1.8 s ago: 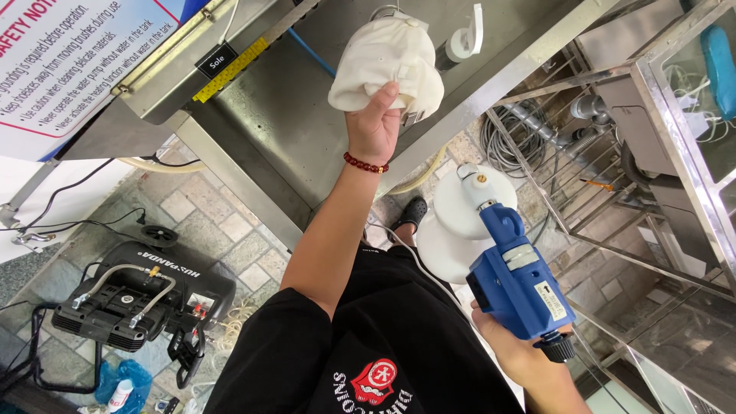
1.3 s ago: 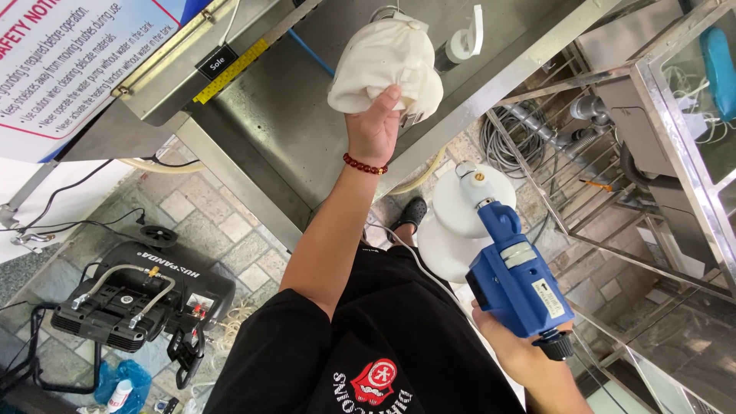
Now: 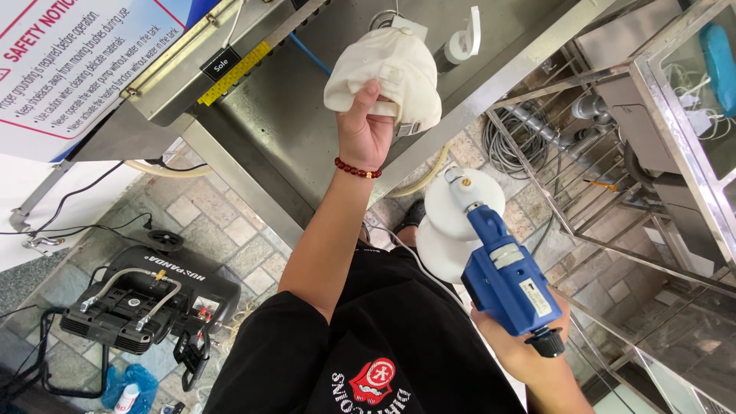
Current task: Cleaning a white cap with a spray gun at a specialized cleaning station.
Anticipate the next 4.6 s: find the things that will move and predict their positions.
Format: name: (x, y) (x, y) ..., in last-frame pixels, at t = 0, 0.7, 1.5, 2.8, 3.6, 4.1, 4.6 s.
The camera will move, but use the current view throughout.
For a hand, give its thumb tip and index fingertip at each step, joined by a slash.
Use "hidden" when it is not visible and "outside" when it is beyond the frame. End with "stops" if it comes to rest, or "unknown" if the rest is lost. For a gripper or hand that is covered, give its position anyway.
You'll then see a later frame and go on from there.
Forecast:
white baseball cap: (383, 68) (369, 70) (374, 73) (377, 72) (363, 93) (325, 163) (313, 190)
blue spray gun with white bottle: (499, 254) (492, 269) (506, 267) (509, 259) (603, 297) (529, 238) (533, 206)
left hand: (372, 86)/(369, 59) (372, 95)/(359, 64) (379, 98)/(366, 67) (381, 98)/(370, 64) (330, 100)/(350, 84) (317, 163)/(328, 159) (285, 213)/(290, 201)
right hand: (476, 313)/(485, 291) (477, 326)/(483, 305) (479, 325)/(489, 299) (482, 316)/(490, 295) (537, 335)/(550, 304) (520, 277)/(525, 265) (530, 243)/(534, 230)

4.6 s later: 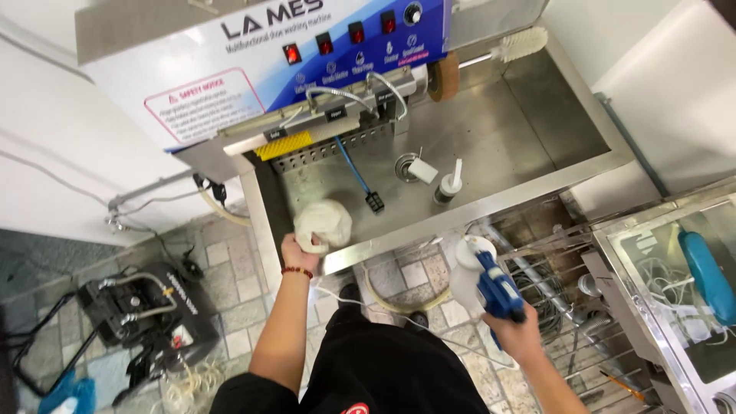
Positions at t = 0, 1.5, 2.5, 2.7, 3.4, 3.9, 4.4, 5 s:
white baseball cap: (323, 222) (292, 173) (283, 170) (282, 168) (275, 166) (278, 180) (288, 161) (264, 139)
blue spray gun with white bottle: (491, 282) (462, 300) (475, 290) (477, 289) (473, 292) (478, 301) (476, 300) (482, 304)
left hand: (295, 230)/(303, 223) (287, 189)/(294, 170) (291, 182)/(288, 161) (295, 183)/(289, 162) (296, 184)/(288, 162) (329, 187)/(327, 178) (301, 178)/(301, 164) (286, 178)/(294, 144)
right hand: (483, 315)/(489, 305) (451, 327)/(461, 310) (455, 319)/(463, 310) (457, 320)/(462, 312) (452, 325)/(459, 315) (460, 334)/(463, 325) stops

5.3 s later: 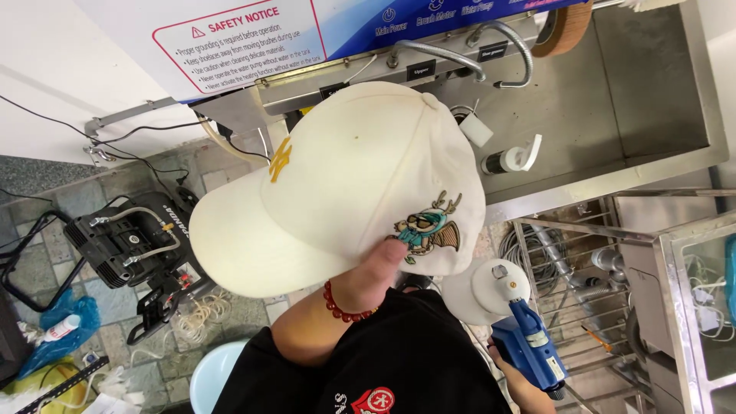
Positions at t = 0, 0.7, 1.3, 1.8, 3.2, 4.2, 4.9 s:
white baseball cap: (347, 184) (364, 177) (357, 192) (351, 206) (350, 206) (366, 181) (352, 116)
blue spray gun with white bottle: (523, 323) (518, 326) (517, 330) (518, 330) (515, 337) (520, 336) (494, 343)
left hand: (397, 245)/(417, 198) (419, 219)/(408, 189) (428, 250)/(427, 243) (414, 260)/(410, 227) (417, 258)/(430, 229) (412, 233)/(404, 195) (348, 122)/(359, 109)
right hand: (491, 351)/(499, 333) (489, 350)/(494, 336) (487, 354)/(492, 338) (487, 354)/(493, 338) (487, 362)/(494, 344) (489, 361)/(496, 346) (488, 377)/(503, 348)

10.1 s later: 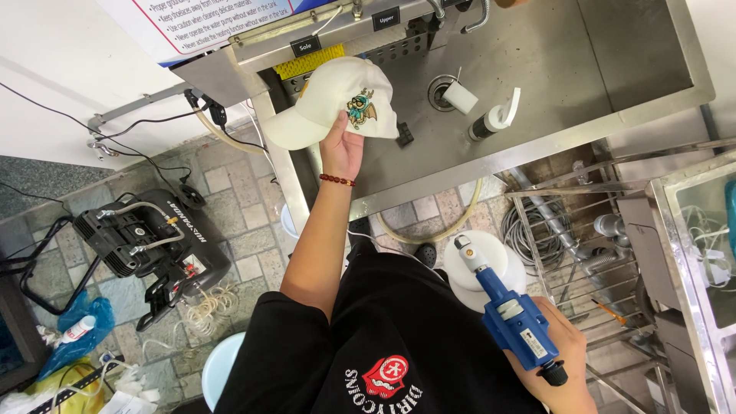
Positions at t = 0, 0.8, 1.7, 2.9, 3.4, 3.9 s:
left hand: (342, 113)/(337, 92) (338, 116)/(333, 95) (340, 117)/(335, 96) (339, 127)/(348, 103) stops

